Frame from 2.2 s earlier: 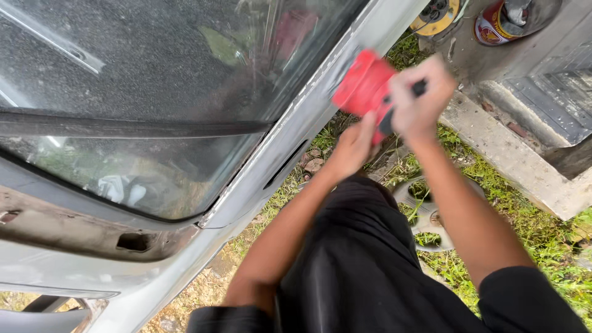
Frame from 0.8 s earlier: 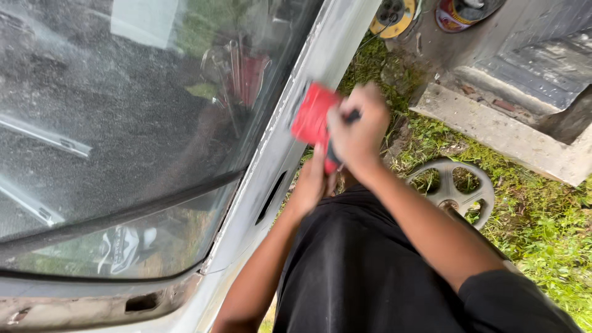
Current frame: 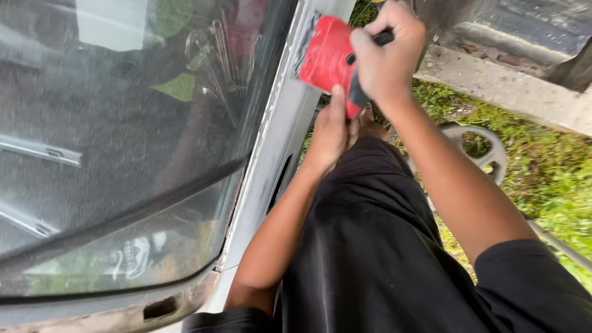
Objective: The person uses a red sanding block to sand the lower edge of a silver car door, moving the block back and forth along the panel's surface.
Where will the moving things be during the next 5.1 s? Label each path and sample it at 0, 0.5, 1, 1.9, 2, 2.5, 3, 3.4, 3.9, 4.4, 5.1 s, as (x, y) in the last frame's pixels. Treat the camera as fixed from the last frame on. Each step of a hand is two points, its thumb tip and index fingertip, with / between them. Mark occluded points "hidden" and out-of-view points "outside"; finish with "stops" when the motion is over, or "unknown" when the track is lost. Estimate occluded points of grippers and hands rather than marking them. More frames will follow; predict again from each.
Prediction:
red and black sander: (332, 60) (361, 7) outside outside outside (348, 5) (357, 16) outside outside (336, 42) (285, 195)
left hand: (338, 92)/(353, 136) (362, 47)/(377, 112) (363, 42)/(384, 88) outside/(411, 27) (373, 35)/(386, 76) (369, 44)/(383, 85) (372, 51)/(385, 87) outside outside (353, 71)/(378, 103) (299, 211)/(317, 219)
right hand: (365, 37)/(373, 48) outside outside outside outside outside outside/(404, 3) outside outside (380, 12)/(388, 19) (308, 179)/(312, 189)

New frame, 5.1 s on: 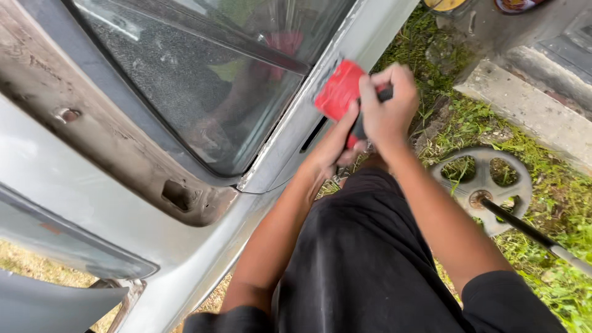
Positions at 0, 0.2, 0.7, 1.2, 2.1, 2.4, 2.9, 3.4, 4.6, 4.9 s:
red and black sander: (344, 94) (374, 48) (384, 24) (396, 29) (354, 81) (348, 89) (372, 45) (367, 71) (383, 28) (364, 59)
left hand: (359, 107)/(366, 135) (397, 53)/(398, 91) (406, 31)/(401, 80) (408, 36)/(407, 94) (363, 106)/(366, 140) (358, 114)/(364, 141) (384, 69)/(385, 111) (378, 92)/(384, 132) (385, 58)/(384, 101) (357, 96)/(365, 137)
right hand: (372, 84)/(376, 92) (396, 33)/(395, 41) (418, 12)/(410, 15) (427, 12)/(421, 29) (373, 83)/(373, 91) (367, 94)/(369, 101) (394, 40)/(392, 56) (387, 65)/(386, 76) (395, 30)/(406, 36) (376, 62)/(388, 70)

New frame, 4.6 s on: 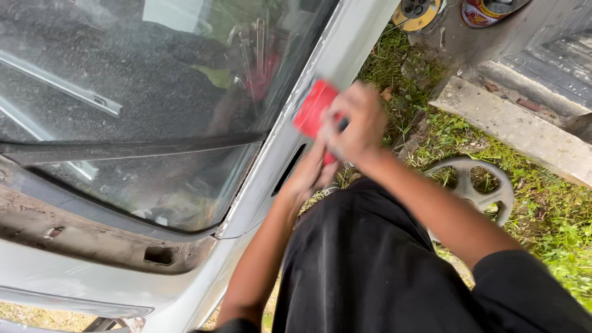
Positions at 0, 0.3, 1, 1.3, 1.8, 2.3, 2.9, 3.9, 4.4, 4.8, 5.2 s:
red and black sander: (319, 113) (308, 134) (309, 131) (362, 43) (339, 85) (342, 85) (340, 84) (347, 80) (332, 123) (379, 49) (343, 100)
left hand: (324, 136)/(329, 168) (309, 160)/(320, 194) (310, 152)/(326, 185) (365, 60)/(396, 100) (343, 114)/(360, 139) (346, 108)/(368, 138) (343, 113)/(360, 142) (351, 106)/(372, 140) (336, 151)/(349, 174) (381, 77)/(399, 108) (346, 131)/(363, 158)
right hand: (328, 116)/(336, 122) (313, 144)/(323, 150) (315, 145)/(325, 151) (382, 34)/(388, 43) (350, 92)/(360, 99) (353, 90)/(362, 97) (347, 93)/(360, 100) (358, 85)/(369, 94) (344, 139)/(357, 141) (399, 48)/(403, 58) (355, 106)/(370, 116)

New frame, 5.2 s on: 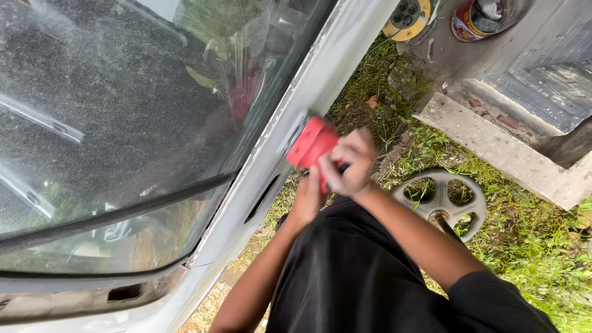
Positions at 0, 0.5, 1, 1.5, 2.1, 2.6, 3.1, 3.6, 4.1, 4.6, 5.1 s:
red and black sander: (314, 146) (375, 56) (258, 220) (259, 205) (264, 205) (246, 225) (232, 246) (231, 256) (239, 231) (247, 219) (233, 243)
left hand: (317, 173)/(334, 198) (380, 73)/(395, 125) (258, 239)/(276, 268) (260, 222)/(288, 249) (264, 223)/(292, 249) (255, 234)/(279, 257) (241, 257)/(264, 280) (237, 271)/(264, 291) (247, 243)/(272, 268) (256, 229)/(279, 257) (244, 255)/(264, 284)
right hand: (322, 161)/(337, 170) (401, 37)/(409, 55) (254, 256)/(262, 246) (257, 206)/(276, 221) (281, 196)/(289, 213) (250, 238)/(253, 245) (236, 265)/(237, 270) (235, 274)/(236, 283) (246, 242)/(248, 252) (252, 233)/(255, 240) (235, 263)/(234, 272)

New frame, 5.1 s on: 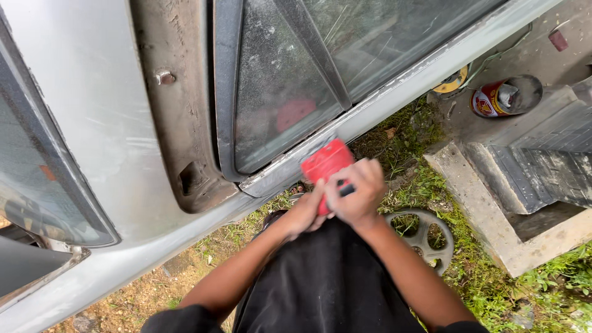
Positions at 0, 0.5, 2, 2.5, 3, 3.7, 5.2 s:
red and black sander: (328, 166) (320, 171) (331, 157) (313, 180) (364, 145) (358, 144) (339, 163)
left hand: (322, 187)/(330, 224) (312, 193)/(321, 226) (326, 181)/(335, 214) (305, 201)/(310, 243) (358, 165)/(363, 201) (350, 166)/(354, 208) (313, 191)/(318, 220)
right hand: (336, 182)/(336, 188) (326, 187)/(327, 195) (338, 173)/(340, 181) (316, 202)/(318, 209) (375, 155)/(376, 163) (366, 159)/(370, 169) (348, 181)/(356, 187)

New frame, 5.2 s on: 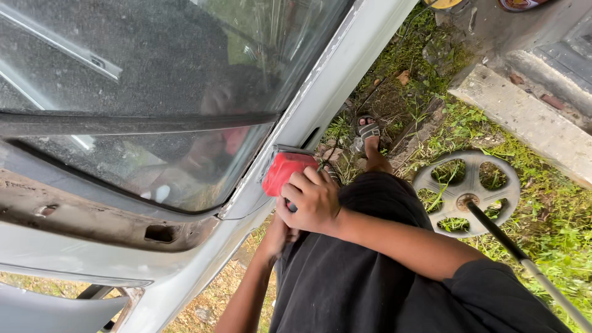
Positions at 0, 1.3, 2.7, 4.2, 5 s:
red and black sander: (289, 174) (311, 144) (286, 191) (250, 236) (264, 226)
left hand: (283, 202)/(298, 226) (314, 170)/(331, 201) (297, 209)/(315, 226) (262, 250)/(282, 261) (267, 245)/(288, 256)
right hand: (284, 200)/(291, 205) (308, 169)/(322, 170) (295, 213)/(301, 214) (257, 260)/(261, 262) (279, 235)/(283, 238)

